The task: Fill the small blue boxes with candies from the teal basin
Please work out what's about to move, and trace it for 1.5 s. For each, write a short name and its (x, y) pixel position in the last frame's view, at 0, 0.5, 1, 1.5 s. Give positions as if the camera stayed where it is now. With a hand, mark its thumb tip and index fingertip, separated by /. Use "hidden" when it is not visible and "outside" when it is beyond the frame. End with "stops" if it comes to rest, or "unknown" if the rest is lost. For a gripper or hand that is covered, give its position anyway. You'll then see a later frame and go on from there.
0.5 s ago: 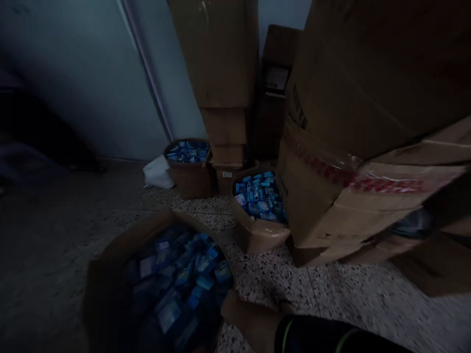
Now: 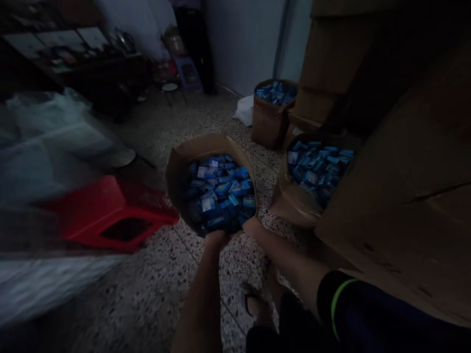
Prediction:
open cardboard carton of small blue boxes: (213, 188) (225, 229) (237, 253) (269, 294)
left hand: (231, 239)/(226, 235) (266, 293)/(255, 286) (301, 327)/(288, 333) outside

